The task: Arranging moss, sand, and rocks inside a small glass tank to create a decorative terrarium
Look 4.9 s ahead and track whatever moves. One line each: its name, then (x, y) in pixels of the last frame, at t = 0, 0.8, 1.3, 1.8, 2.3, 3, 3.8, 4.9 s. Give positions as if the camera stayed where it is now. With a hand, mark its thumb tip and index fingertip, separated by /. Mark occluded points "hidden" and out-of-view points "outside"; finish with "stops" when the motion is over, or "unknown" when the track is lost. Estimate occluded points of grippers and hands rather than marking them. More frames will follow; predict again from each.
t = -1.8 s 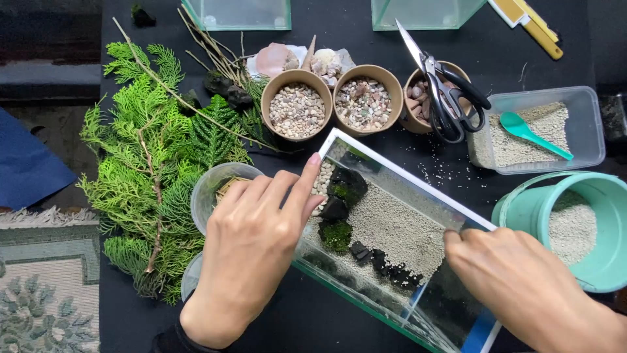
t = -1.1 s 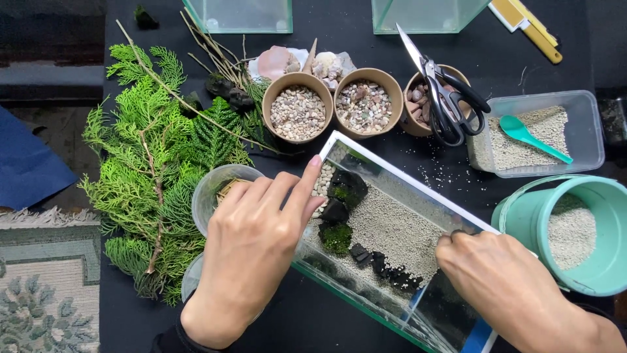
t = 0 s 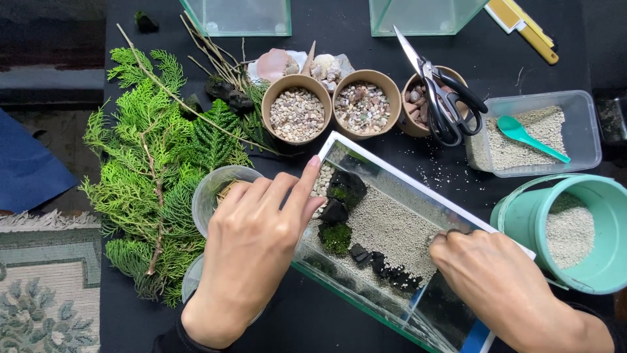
white-rimmed glass terrarium tank: (397, 247) (397, 247) (397, 247) (397, 247) (402, 251) (402, 251) (395, 261) (383, 251)
metal tweezers: hidden hidden hidden (440, 177) (448, 203) (466, 233) hidden (390, 100)
left hand: (322, 194)/(315, 158) (319, 197)/(314, 160) (316, 196)/(313, 160) (322, 193)/(313, 159) (304, 209)/(280, 211) (336, 169)/(307, 177) (335, 156)/(318, 138) (310, 169)/(313, 146)
right hand: (462, 258)/(458, 266) (400, 247)/(380, 246) (365, 229)/(354, 233) (439, 191)/(437, 151) (431, 206)/(443, 201) (448, 233)/(476, 238) (471, 228)/(477, 179) (386, 110)/(383, 97)

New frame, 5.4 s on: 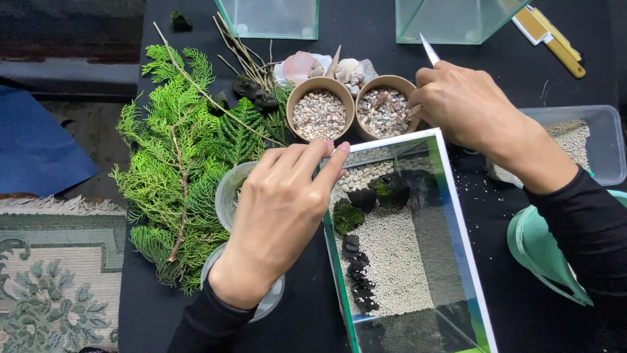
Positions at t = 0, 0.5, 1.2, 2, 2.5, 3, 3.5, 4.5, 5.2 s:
metal tweezers: (412, 110) (410, 110) (411, 108) (412, 109) (470, 83) hidden hidden (437, 95) (416, 100)
right hand: (418, 116)/(417, 107) (416, 121)/(408, 103) (413, 115)/(409, 102) (413, 121)/(413, 106) (457, 91)/(453, 78) (394, 189)/(384, 191) (362, 180)/(370, 188) (423, 107)/(415, 93) (428, 98)/(425, 104)

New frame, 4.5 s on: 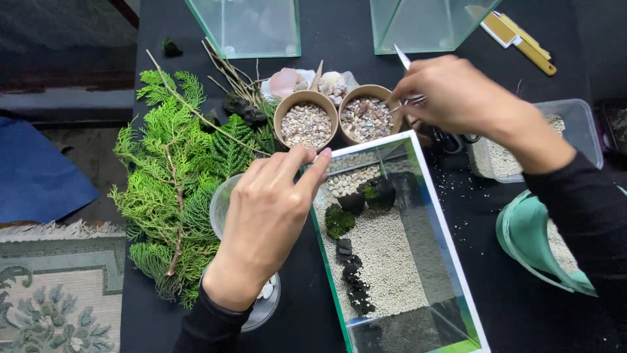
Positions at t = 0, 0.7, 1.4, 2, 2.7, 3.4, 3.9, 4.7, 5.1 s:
metal tweezers: (411, 101) (394, 107) (391, 110) hidden hidden (445, 76) (379, 110) stops
left hand: (308, 174)/(323, 153) (301, 173)/(321, 151) (302, 174)/(322, 150) (299, 173)/(322, 149) (301, 176)/(322, 151) (321, 173)/(324, 149) stops
right hand: (400, 113)/(392, 100) (405, 104)/(403, 110) (393, 110)/(386, 107) (430, 159)/(406, 139) (349, 180)/(343, 175) (434, 86)/(429, 68) (377, 117)/(372, 110) stops

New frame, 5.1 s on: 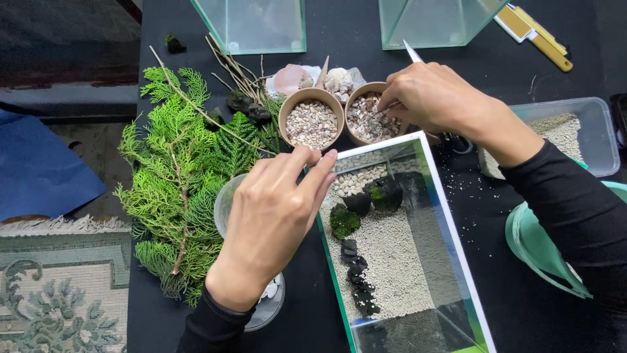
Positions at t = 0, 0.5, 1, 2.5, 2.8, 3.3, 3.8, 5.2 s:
metal tweezers: (390, 108) (444, 88) hidden hidden hidden hidden hidden hidden
left hand: (332, 178)/(331, 153) (324, 175)/(319, 146) (295, 167)/(287, 146) (321, 185)/(320, 153) stops
right hand: (385, 116)/(379, 109) (430, 96)/(420, 92) (365, 197)/(353, 187) (359, 192)/(361, 190) (354, 189)/(358, 193) (355, 191)/(357, 191) (352, 189)/(352, 193) (351, 195)/(347, 197)

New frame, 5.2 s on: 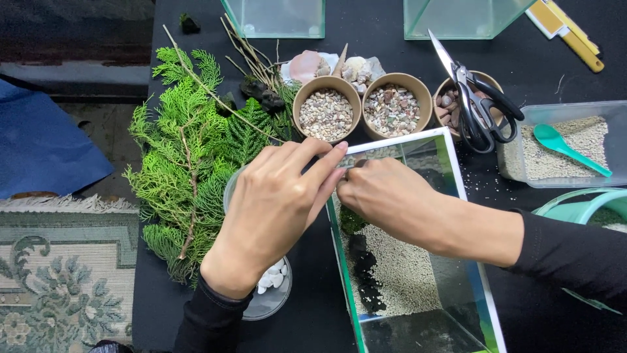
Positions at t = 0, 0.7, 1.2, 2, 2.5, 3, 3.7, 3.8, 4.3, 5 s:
metal tweezers: hidden (500, 85) (458, 61) (430, 88) (405, 93) (428, 85) (475, 92) (475, 122) hidden hidden
right hand: (364, 188)/(360, 190) (517, 96)/(484, 57) (458, 65)/(454, 61) (419, 94)/(419, 83) (405, 99)/(402, 85) (421, 94)/(424, 78) (458, 100)/(455, 78) (465, 133)/(455, 107) (407, 180)/(401, 189) (366, 173)/(372, 183)

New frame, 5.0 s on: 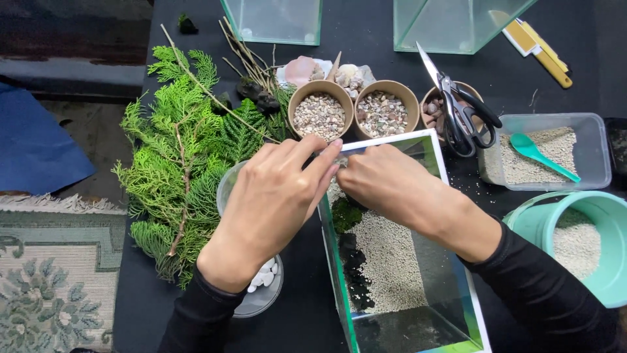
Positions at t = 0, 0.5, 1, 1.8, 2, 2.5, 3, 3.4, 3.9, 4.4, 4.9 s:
metal tweezers: hidden hidden hidden (466, 88) (414, 104) (400, 117) (401, 118) (399, 117) (398, 117) (490, 102) hidden
right hand: (358, 176)/(363, 185) (356, 183)/(363, 184) (347, 182)/(352, 179) (459, 92)/(456, 77) (409, 109)/(406, 101) (404, 122)/(401, 127) (398, 126)/(393, 116) (397, 123)/(396, 116) (397, 123)/(393, 115) (485, 108)/(473, 84) (385, 168)/(370, 159)

